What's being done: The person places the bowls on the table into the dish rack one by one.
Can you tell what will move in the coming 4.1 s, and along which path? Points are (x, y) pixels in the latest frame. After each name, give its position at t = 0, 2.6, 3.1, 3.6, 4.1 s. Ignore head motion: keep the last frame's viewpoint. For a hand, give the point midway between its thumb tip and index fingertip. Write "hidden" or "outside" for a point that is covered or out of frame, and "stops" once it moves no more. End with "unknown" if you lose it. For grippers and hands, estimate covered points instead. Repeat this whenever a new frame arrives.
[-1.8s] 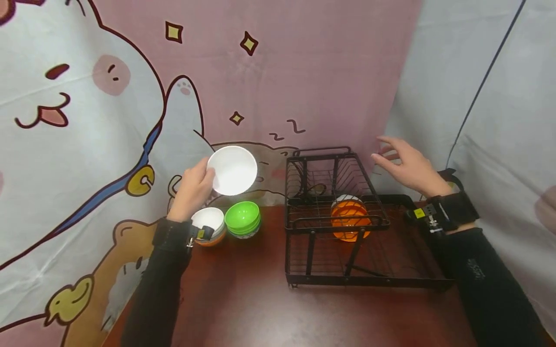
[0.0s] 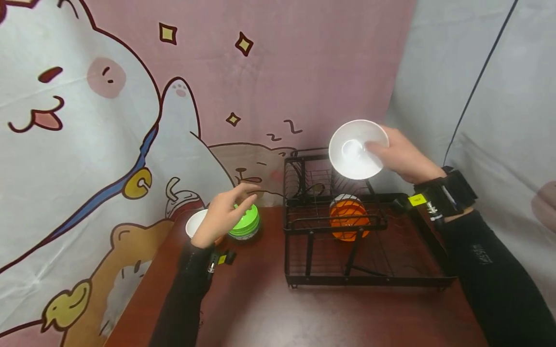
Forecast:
white bowl: (358, 149) hidden hidden (352, 237) (352, 237)
left hand: (256, 196) (234, 272) stops

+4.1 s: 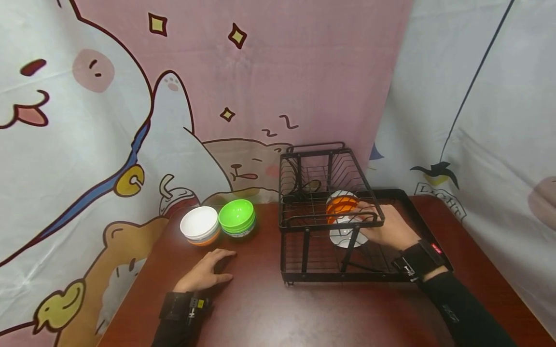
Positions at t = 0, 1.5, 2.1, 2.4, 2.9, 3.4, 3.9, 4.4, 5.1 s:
white bowl: (198, 222) (200, 221) (199, 221) (190, 204) (193, 180) (224, 170) (298, 176) (312, 180) (358, 156)
left hand: (230, 268) (178, 230) (175, 232) (168, 218) (169, 188) (198, 177) (267, 171) (281, 175) (257, 202)
right hand: (359, 221) (358, 221) (359, 220) (359, 214) (378, 167) (367, 149) (312, 160) (317, 163) (366, 140)

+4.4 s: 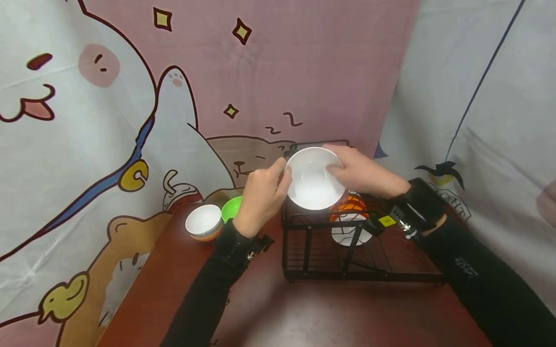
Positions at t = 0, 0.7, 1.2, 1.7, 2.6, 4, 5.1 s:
white bowl: (315, 178) (363, 155) (408, 159) (404, 195) (374, 225) hidden (355, 243)
left hand: (284, 173) (260, 199) (252, 254) (249, 262) (249, 260) unknown
right hand: (321, 160) (371, 138) (419, 147) (415, 184) (379, 215) unknown

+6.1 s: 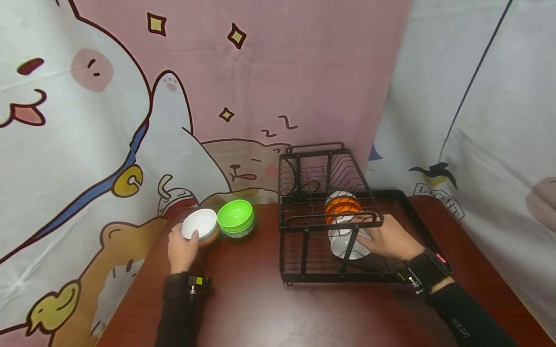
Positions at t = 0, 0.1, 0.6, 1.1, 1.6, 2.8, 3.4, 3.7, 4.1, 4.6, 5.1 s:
white bowl: (200, 224) (200, 223) (203, 232) (205, 236) (206, 235) (201, 193) (256, 156) (299, 162) (310, 166) (330, 154) (394, 151)
orange bowl: (206, 242) (206, 242) (208, 250) (210, 255) stops
left hand: (184, 230) (182, 234) (180, 242) (179, 242) (179, 241) (175, 193) (226, 154) (268, 154) (281, 160) (273, 168) (217, 209)
right hand: (355, 230) (355, 230) (355, 230) (355, 230) (355, 231) (396, 173) (351, 134) (312, 142) (318, 152) (338, 142) (399, 143)

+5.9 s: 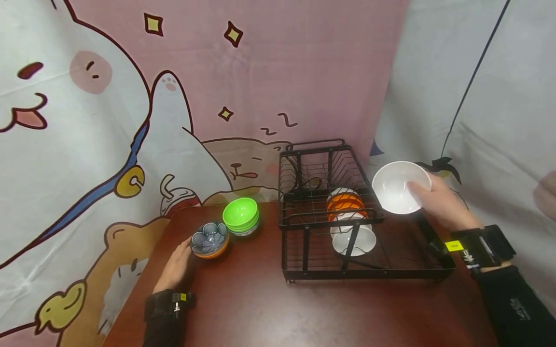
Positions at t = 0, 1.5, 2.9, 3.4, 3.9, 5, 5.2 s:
white bowl: (401, 187) (363, 240) (356, 253) stops
left hand: (192, 239) (200, 261) unknown
right hand: (408, 178) (373, 234) (359, 243) (360, 242) stops

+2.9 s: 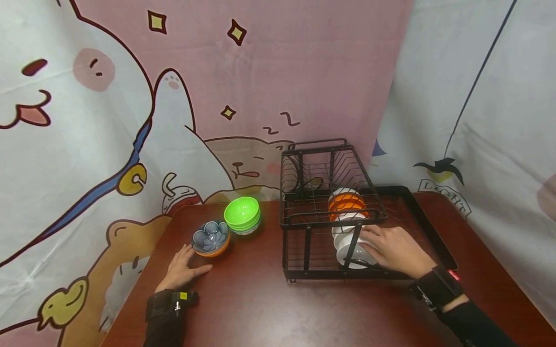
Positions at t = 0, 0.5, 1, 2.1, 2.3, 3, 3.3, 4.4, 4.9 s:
blue-grey flower-shaped bowl: (210, 237) (210, 237) (210, 237) (210, 238) (210, 238) (204, 237) (192, 221) (280, 175) (302, 177)
right hand: (361, 243) (362, 243) (364, 242) (365, 241) (366, 241) (383, 233) (404, 209) (313, 154) (309, 159)

